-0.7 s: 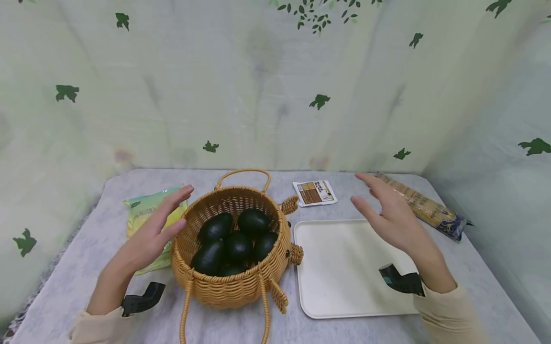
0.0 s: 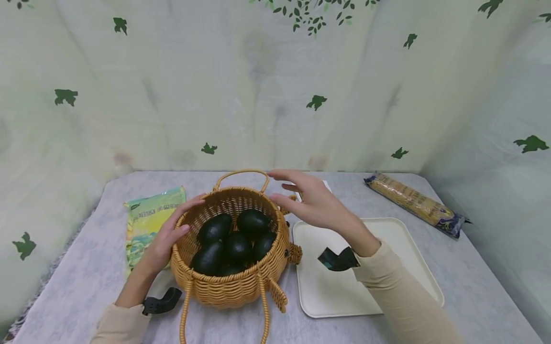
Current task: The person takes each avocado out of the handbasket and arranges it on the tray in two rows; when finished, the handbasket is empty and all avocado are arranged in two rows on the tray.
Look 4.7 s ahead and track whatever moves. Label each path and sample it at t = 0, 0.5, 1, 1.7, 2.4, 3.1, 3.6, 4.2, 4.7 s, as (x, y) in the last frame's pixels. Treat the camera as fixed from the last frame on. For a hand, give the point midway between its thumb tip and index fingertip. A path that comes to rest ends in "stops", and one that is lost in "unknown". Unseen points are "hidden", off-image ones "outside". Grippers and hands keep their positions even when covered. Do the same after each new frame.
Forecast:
right hand: (262, 187) (231, 199) (216, 206) (208, 216) (201, 224) (204, 230) (204, 235) (200, 242) (203, 249)

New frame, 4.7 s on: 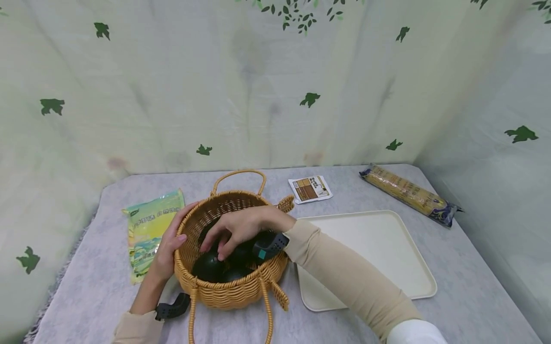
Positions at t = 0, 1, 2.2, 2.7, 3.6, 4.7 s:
dark green avocado: (208, 267) (207, 263) (206, 265) (203, 259) (219, 240) (253, 231)
right hand: (203, 254) (197, 248) (199, 255) (193, 245) (216, 222) (257, 214)

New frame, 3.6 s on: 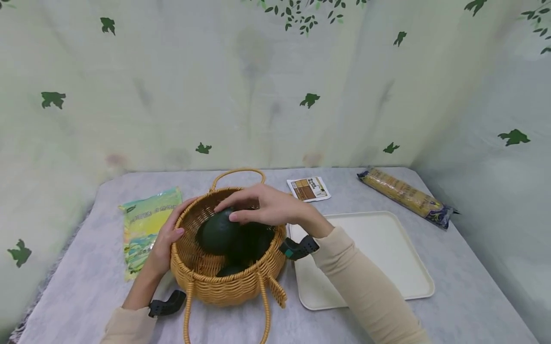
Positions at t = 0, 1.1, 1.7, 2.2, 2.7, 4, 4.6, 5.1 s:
dark green avocado: (219, 233) (254, 224) (275, 218) (297, 212) (306, 216) (307, 232) (304, 233) (310, 233)
right hand: (216, 215) (257, 208) (275, 205) (295, 195) (301, 199) (298, 217) (291, 223) (295, 221)

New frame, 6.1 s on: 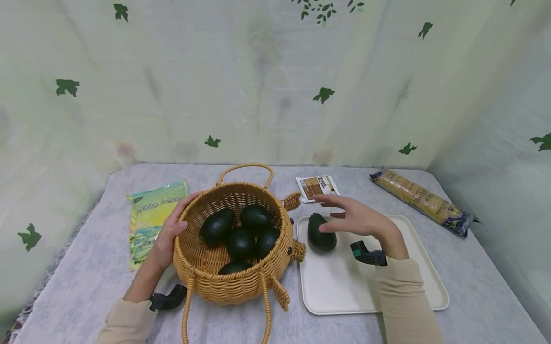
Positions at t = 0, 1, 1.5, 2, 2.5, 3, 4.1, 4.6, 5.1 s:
dark green avocado: (217, 226) (217, 226) (217, 226) (217, 226) (217, 226) (217, 226) (217, 230) (216, 232) (210, 240)
right hand: (308, 211) (274, 189) (242, 190) (224, 200) (214, 205) (206, 214) (206, 222) (207, 226) (203, 229)

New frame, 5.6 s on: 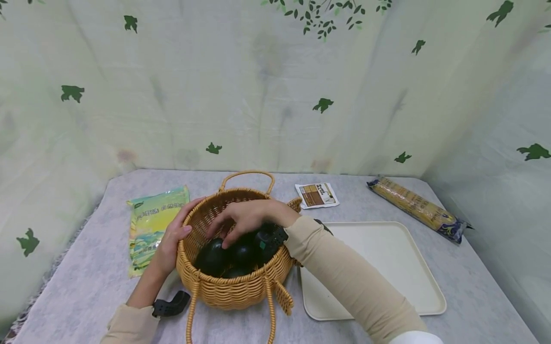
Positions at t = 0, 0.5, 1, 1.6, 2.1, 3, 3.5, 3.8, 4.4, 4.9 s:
dark green avocado: (212, 257) (212, 258) (212, 258) (211, 257) (209, 250) (223, 236) (235, 227) (246, 222) (265, 213) (285, 210)
right hand: (207, 242) (205, 247) (205, 247) (204, 244) (202, 234) (219, 220) (233, 215) (246, 208) (271, 197) (289, 195)

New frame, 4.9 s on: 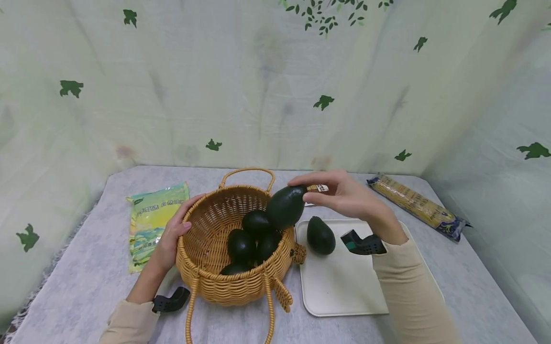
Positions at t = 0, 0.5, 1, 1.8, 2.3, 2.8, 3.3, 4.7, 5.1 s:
dark green avocado: (286, 207) (304, 212) (321, 218) (346, 219) (353, 226) (351, 233) stops
right hand: (289, 192) (307, 197) (323, 205) (347, 205) (350, 210) (344, 217) (338, 215) (337, 225) (338, 224)

